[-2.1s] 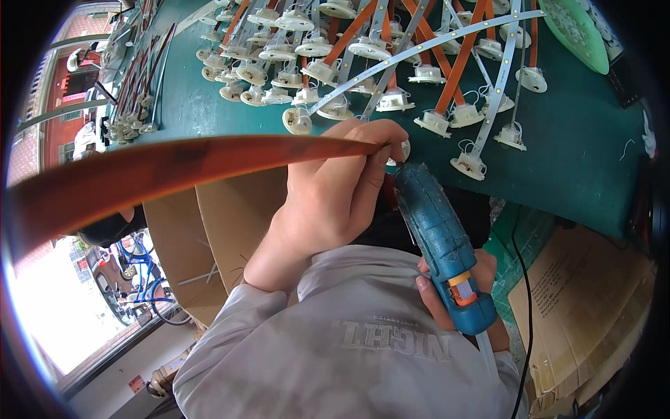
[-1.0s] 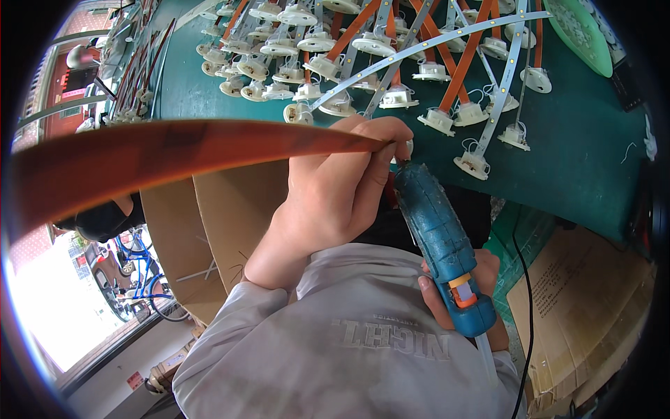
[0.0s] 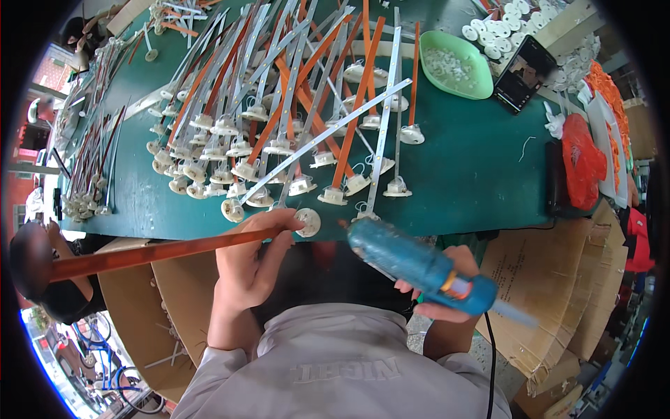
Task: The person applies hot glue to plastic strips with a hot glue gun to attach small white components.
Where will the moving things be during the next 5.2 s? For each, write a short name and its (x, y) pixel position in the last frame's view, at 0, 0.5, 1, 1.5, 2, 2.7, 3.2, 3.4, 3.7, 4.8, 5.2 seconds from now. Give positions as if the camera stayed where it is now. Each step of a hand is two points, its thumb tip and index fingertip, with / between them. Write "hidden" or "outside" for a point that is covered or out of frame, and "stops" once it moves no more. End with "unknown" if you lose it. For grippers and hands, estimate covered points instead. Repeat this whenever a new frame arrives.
blue hot glue gun: (421, 267) (500, 163) (495, 160) (487, 154) (485, 154) (489, 150) (491, 152) stops
orange-backed LED strip with white base: (173, 250) (127, 218) (271, 3) (250, 31) hidden hidden hidden hidden hidden hidden hidden
orange-backed LED strip with white base: hidden hidden hidden hidden hidden hidden hidden (93, 157) (99, 213) (171, 254) (194, 262)
left hand: (287, 236)/(293, 217) (207, 206)/(208, 167) (267, 53)/(270, 20) (253, 47)/(246, 17) (117, 180)/(108, 171) (112, 183)/(102, 176) (115, 187)/(111, 185) (99, 185)/(97, 186) (110, 212)/(106, 204) (275, 228)/(275, 224) (261, 228)/(263, 223)
right hand: (423, 307)/(416, 282) (499, 181)/(486, 166) (488, 181)/(476, 165) (477, 184)/(469, 165) (472, 178)/(468, 162) (476, 176)/(471, 162) stops

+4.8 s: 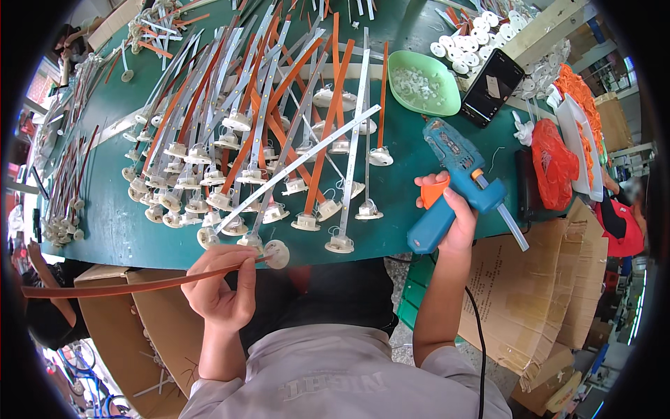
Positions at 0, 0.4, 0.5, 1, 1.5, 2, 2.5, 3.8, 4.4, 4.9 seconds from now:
orange-backed LED strip with white base: (152, 286) (175, 293) (176, 293) (186, 307) (175, 296) (174, 295) (176, 299) (167, 271) stops
left hand: (250, 257)/(251, 253) (237, 257)/(238, 252) (239, 259)/(240, 253) (245, 266)/(243, 258) (238, 261)/(239, 254) (241, 260)/(242, 255) (242, 261)/(241, 256) (236, 255)/(245, 251) stops

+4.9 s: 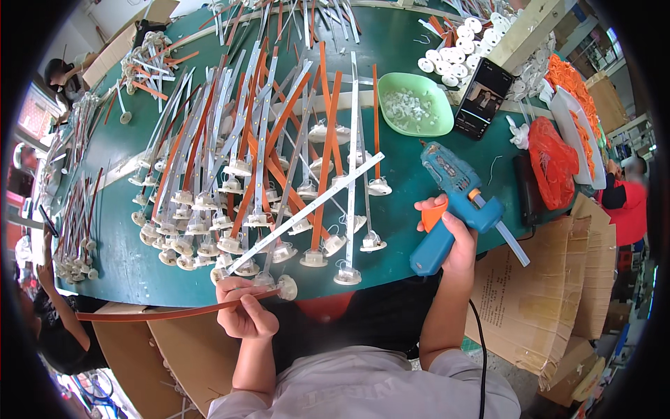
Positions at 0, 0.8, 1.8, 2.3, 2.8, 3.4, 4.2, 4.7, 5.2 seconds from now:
blue hot glue gun: (460, 190) (460, 187) (480, 227) (377, 325) (364, 333) (491, 242) (489, 215) (365, 318) (358, 319)
orange-backed LED strip with white base: (183, 312) (184, 329) (199, 373) (190, 360) (197, 362) (205, 362) (177, 322) (219, 372) (256, 375)
left hand: (248, 293)/(255, 290) (254, 297)/(256, 294) (270, 297)/(263, 290) (278, 302)/(271, 293) (279, 298)/(274, 289) (254, 328)/(253, 311) (234, 313)/(235, 292) (270, 294)/(267, 283) (273, 290)/(272, 292)
right hand: (449, 214)/(442, 198) (448, 214)/(443, 199) (457, 271)/(454, 237) (375, 366)/(364, 343) (363, 365)/(354, 352) (469, 293)/(467, 267) (482, 249)/(473, 228) (365, 350)/(354, 336) (360, 349)/(363, 339)

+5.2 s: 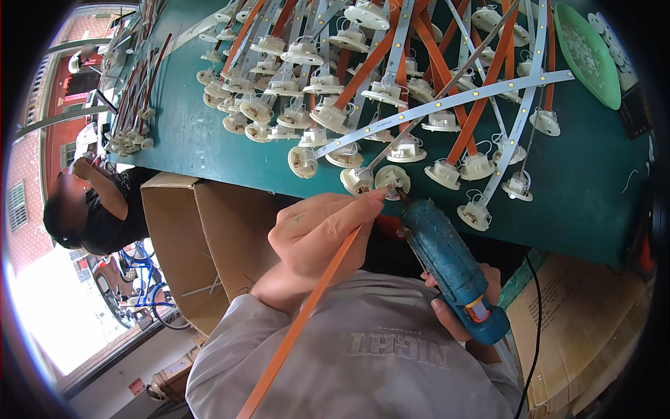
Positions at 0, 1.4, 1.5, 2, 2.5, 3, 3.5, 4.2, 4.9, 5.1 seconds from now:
blue hot glue gun: (451, 264) (610, 245) (623, 215) (617, 188) (617, 188) (615, 180) (618, 183) (615, 180) (613, 187) (614, 186)
orange-backed LED strip with white base: (309, 306) (206, 207) (198, 96) outside outside outside outside outside hidden hidden
left hand: (373, 196)/(373, 199) (309, 180)/(299, 155) (245, 105)/(225, 57) outside outside (298, 51)/(273, 8) (268, 57)/(240, 21) (296, 15)/outside (160, 85)/(155, 81) (167, 101)/(164, 100)
right hand: (436, 301)/(445, 291) (561, 280)/(575, 243) (603, 239)/(603, 206) (607, 208)/(601, 181) (604, 206)/(599, 182) (599, 198)/(596, 178) (599, 201)/(597, 179) (601, 200)/(596, 178) (599, 203)/(593, 180) (598, 197)/(595, 177)

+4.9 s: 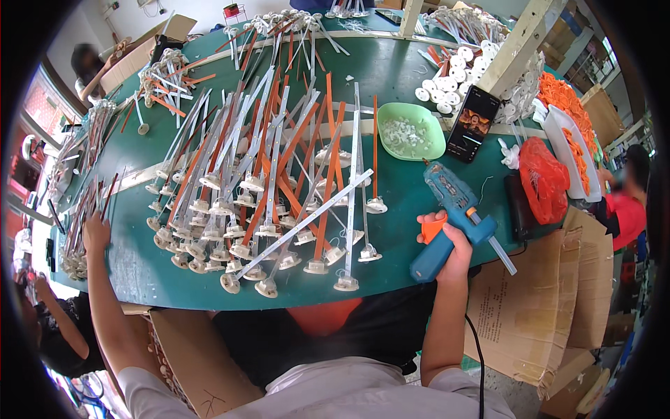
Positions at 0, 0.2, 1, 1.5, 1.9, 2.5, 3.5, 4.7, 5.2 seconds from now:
blue hot glue gun: (459, 207) (459, 206) (458, 207) (458, 207) (462, 203) (388, 320) (366, 324) (366, 328) (366, 333)
orange-backed LED strip with white base: hidden hidden (100, 213) (88, 199) (57, 228) (199, 237) (201, 258) (203, 296) (207, 314)
left hand: (109, 219)/(105, 213) (114, 235)/(111, 234) (111, 248)/(109, 239) (96, 227)/(95, 222) (71, 226)/(60, 219) (286, 276)/(278, 266) (291, 281)/(283, 269) (295, 286)/(287, 272) (296, 289)/(286, 276)

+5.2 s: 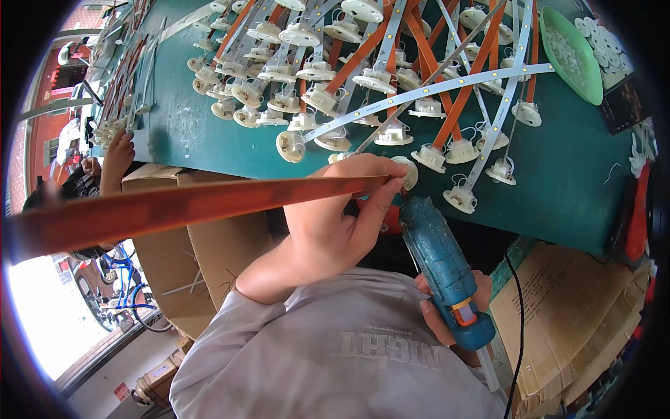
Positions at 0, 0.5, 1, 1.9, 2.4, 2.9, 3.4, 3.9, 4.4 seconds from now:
blue hot glue gun: (443, 267) (455, 268) (459, 272) (444, 278) (444, 280) (448, 279) (448, 278) (458, 272) (460, 272)
orange-backed LED strip with white base: (236, 199) (236, 198) (305, 95) (371, 94) (371, 96) (364, 97) (363, 96) (307, 113) (310, 103)
left hand: (386, 184)/(382, 161) (386, 183)/(379, 160) (396, 174)/(380, 158) (402, 166)/(382, 154) (400, 166)/(382, 154) (398, 172)/(383, 158) (398, 175)/(386, 165) stops
right hand: (424, 303)/(435, 296) (429, 303)/(440, 288) (435, 307)/(438, 284) (424, 311)/(441, 290) (425, 316)/(440, 288) (425, 317)/(437, 299) (425, 316)/(442, 297) (436, 309)/(445, 297) (439, 310)/(454, 306)

